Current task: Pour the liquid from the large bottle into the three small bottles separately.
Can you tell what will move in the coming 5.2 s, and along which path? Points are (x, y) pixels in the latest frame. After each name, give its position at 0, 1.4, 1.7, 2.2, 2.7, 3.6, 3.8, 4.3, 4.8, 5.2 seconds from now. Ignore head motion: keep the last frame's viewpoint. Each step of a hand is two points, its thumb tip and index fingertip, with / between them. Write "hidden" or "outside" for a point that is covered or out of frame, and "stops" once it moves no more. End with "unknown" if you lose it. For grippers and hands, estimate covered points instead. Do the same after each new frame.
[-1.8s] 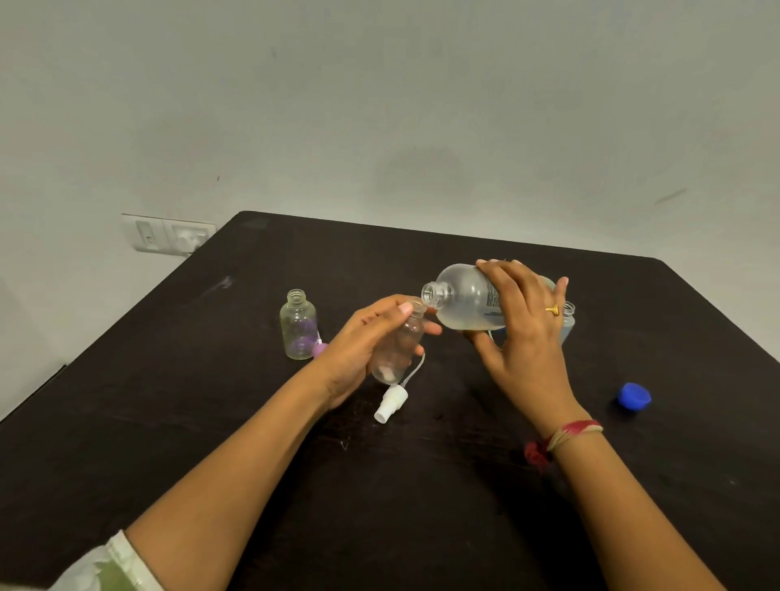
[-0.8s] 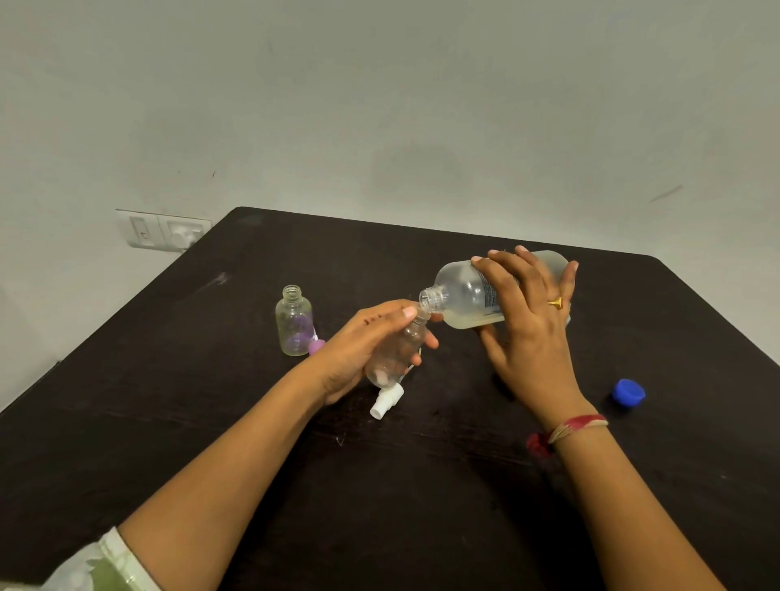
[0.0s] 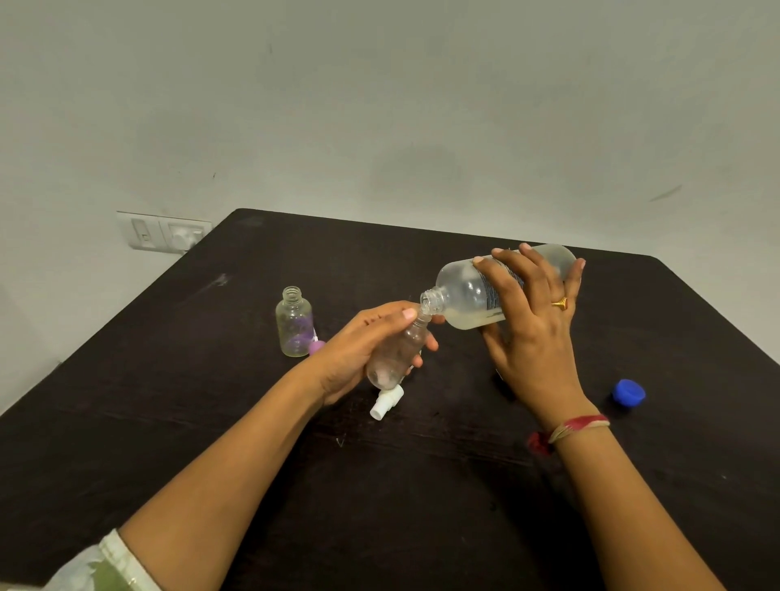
small plain clear bottle: (396, 351) (397, 354) (398, 354) (392, 338) (383, 325) (398, 349) (397, 349) (396, 352) stops
left hand: (418, 309)/(447, 320) (419, 314)/(448, 325) (418, 313)/(447, 324) (397, 290)/(436, 299) (377, 276)/(411, 281) (421, 307)/(443, 309) (420, 309)/(443, 311) (421, 315)/(443, 317) (422, 320)/(445, 321) (423, 321)/(445, 322)
right hand: (481, 312)/(483, 253) (488, 311)/(485, 253) (486, 309)/(483, 254) (458, 307)/(510, 246) (474, 292)/(528, 246) (475, 313)/(490, 248) (481, 315)/(489, 248) (484, 313)/(484, 249) (488, 311)/(483, 249) (489, 309)/(484, 249)

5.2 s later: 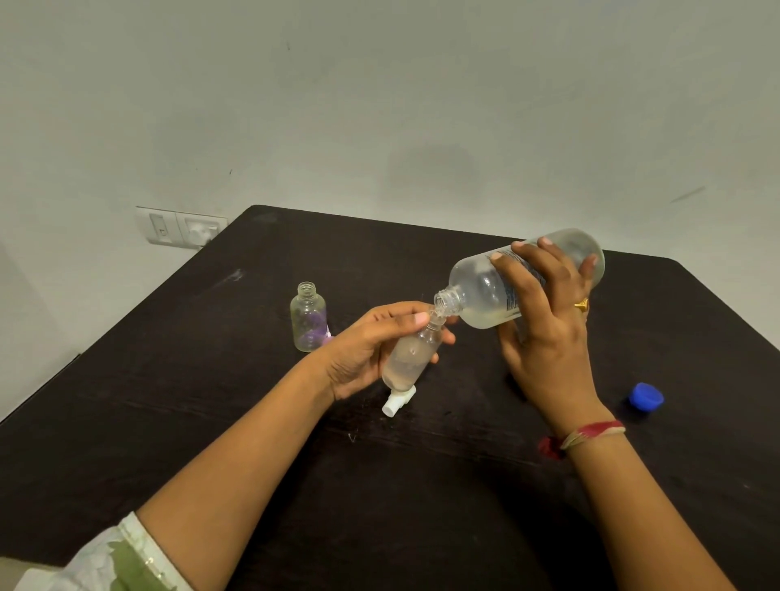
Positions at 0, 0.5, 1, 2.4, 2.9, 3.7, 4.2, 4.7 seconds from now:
large clear bottle with blue label: (523, 278) (523, 277) (523, 277) (508, 288) (579, 273) (607, 278) (600, 279) (563, 287)
small plain clear bottle: (411, 352) (411, 353) (412, 353) (412, 347) (410, 316) (465, 316) (457, 320) (457, 320)
left hand: (439, 318)/(461, 320) (440, 316)/(462, 320) (440, 318)/(461, 320) (430, 312)/(455, 314) (403, 284)/(417, 270) (485, 313)/(463, 276) (473, 314)/(447, 265) (337, 298)/(293, 268)
right hand: (505, 308)/(502, 247) (505, 306)/(501, 248) (506, 308)/(501, 249) (485, 311)/(505, 250) (552, 263)/(613, 242) (588, 257)/(643, 242) (582, 259)/(634, 242) (538, 273)/(589, 246)

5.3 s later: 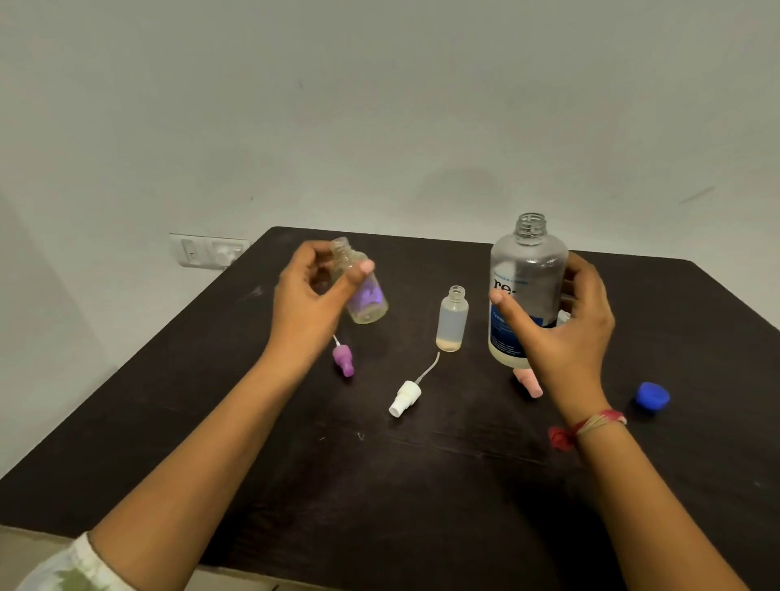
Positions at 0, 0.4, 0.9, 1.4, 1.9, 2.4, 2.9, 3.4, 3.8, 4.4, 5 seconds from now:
large clear bottle with blue label: (526, 296) (519, 299) (506, 286) (500, 290) (516, 290) (521, 288) (522, 284) stops
small bottle with purple pattern: (360, 284) (421, 311) (421, 335) (417, 340) (415, 345) (416, 349) (414, 352) stops
left hand: (371, 259)/(351, 250) (414, 279)/(436, 277) (432, 294)/(446, 305) (429, 307)/(453, 304) (433, 313)/(454, 314) (435, 321)/(458, 322) (438, 322)/(457, 325) (437, 326)/(459, 327) (438, 328)/(460, 328) (438, 329)/(459, 332) (447, 322)/(463, 328)
right hand: (497, 291)/(544, 255) (489, 296)/(537, 255) (477, 310)/(516, 252) (485, 315)/(501, 255) (499, 318)/(493, 256) (505, 319)/(491, 258) (506, 316)/(490, 261) (507, 313)/(489, 263) (511, 311)/(489, 263) (514, 310)/(488, 262) (507, 311)/(488, 260)

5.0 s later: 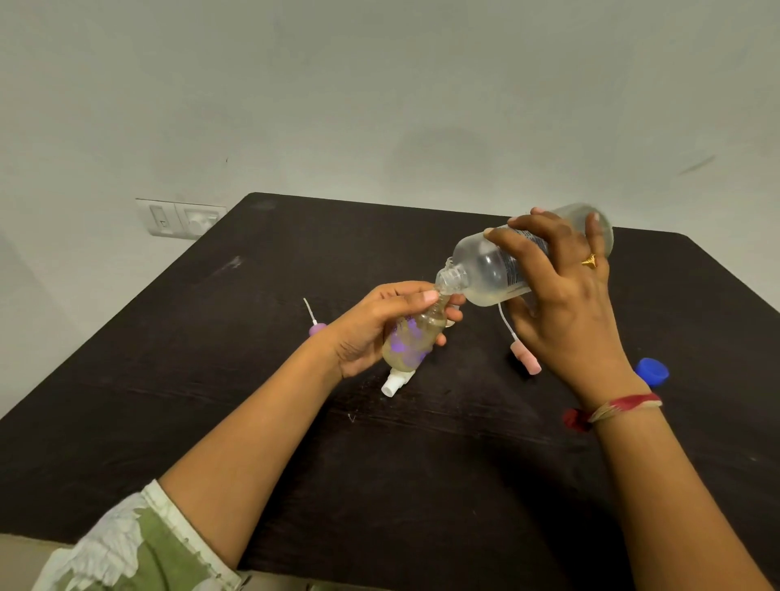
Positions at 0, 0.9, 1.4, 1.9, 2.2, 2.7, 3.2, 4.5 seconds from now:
large clear bottle with blue label: (529, 253) (576, 253) (556, 248) (520, 248) (531, 252) (535, 245) (537, 240) (544, 235)
small bottle with purple pattern: (413, 334) (404, 303) (407, 307) (411, 310) (413, 316) (414, 324) (414, 329) (414, 336)
left hand: (451, 298)/(466, 303) (410, 260)/(442, 261) (418, 269)/(445, 268) (434, 270)/(451, 270) (430, 281)/(454, 282) (436, 290)/(459, 291) (447, 288)/(466, 293) (450, 298)/(466, 303)
right hand: (511, 286)/(495, 229) (586, 218)/(587, 211) (518, 251)/(586, 202) (492, 282)/(524, 210) (504, 284)/(511, 211) (511, 283)/(501, 217) (517, 280)/(502, 218) (528, 265)/(501, 220)

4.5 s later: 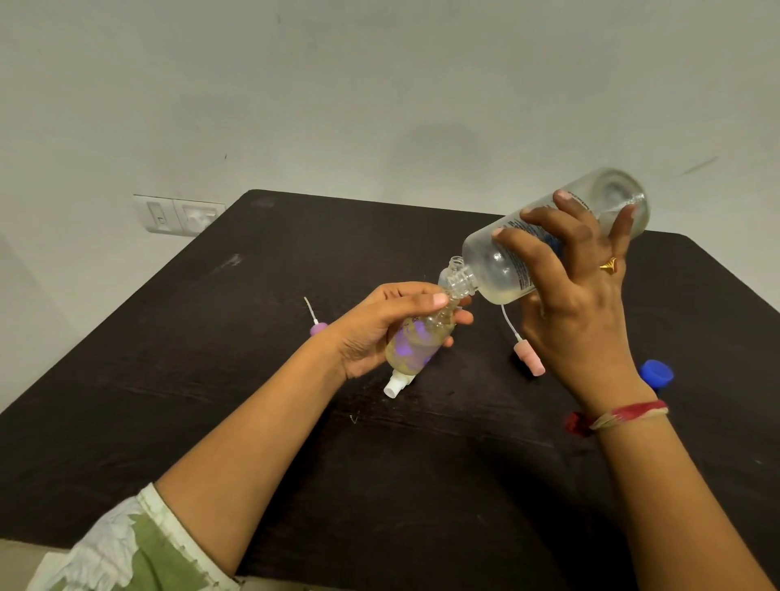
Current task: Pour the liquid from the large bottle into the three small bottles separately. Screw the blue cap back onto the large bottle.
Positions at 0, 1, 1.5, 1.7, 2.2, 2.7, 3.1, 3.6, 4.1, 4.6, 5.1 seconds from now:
large clear bottle with blue label: (550, 238) (557, 226) (556, 223) (554, 224) (530, 250) (549, 265) (538, 267) (538, 275) (542, 274) (584, 265) (533, 278)
small bottle with purple pattern: (419, 338) (424, 341) (422, 344) (420, 341) (418, 327) (413, 312) (355, 273) (276, 278) (287, 282) stops
left hand: (456, 300)/(472, 305) (462, 312)/(472, 313) (462, 315)/(474, 314) (462, 308)/(475, 309) (440, 284)/(468, 287) (432, 281)/(451, 276) (376, 253)/(362, 237) (303, 247)/(277, 244) (313, 251)/(280, 238) (381, 235)/(352, 207) (581, 336)/(517, 222)
right hand: (532, 268)/(507, 222) (531, 259)/(502, 217) (530, 252)/(498, 224) (526, 256)/(497, 224) (495, 277)/(535, 211) (533, 240)/(583, 210) (513, 255)/(585, 203) (511, 262)/(577, 214) (520, 260)/(579, 220) (588, 236)/(627, 224) (533, 270)/(562, 223)

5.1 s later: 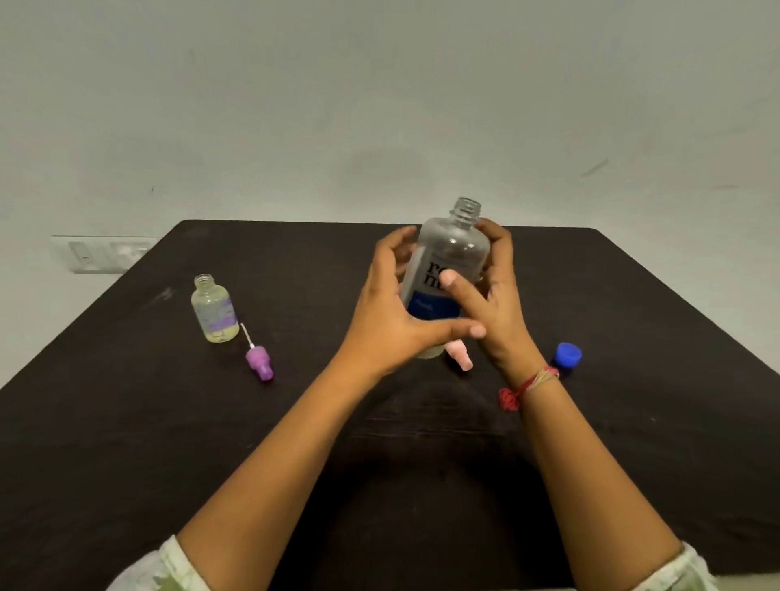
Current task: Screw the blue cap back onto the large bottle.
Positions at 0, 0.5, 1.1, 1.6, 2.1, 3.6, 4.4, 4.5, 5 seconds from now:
large clear bottle with blue label: (441, 280) (429, 331) (432, 344) stops
blue bottle cap: (567, 356) (567, 356) (567, 356) (567, 356) (567, 356) (557, 331) (486, 230) (493, 236) (480, 250)
left hand: (484, 329)/(423, 230) (464, 359)/(422, 281) (460, 377)/(430, 285) (462, 326)/(436, 266) (458, 315)/(434, 265) (470, 327)/(442, 271) (471, 321)/(437, 275) (471, 320)/(438, 275) (468, 320)/(432, 279)
right hand: (439, 273)/(464, 227) (467, 260)/(445, 269) (482, 244)/(468, 276) (554, 262)/(566, 262) (530, 345)/(559, 316) (522, 334)/(556, 331) (493, 238)/(485, 221) (509, 241)/(479, 228) (479, 250)/(465, 240)

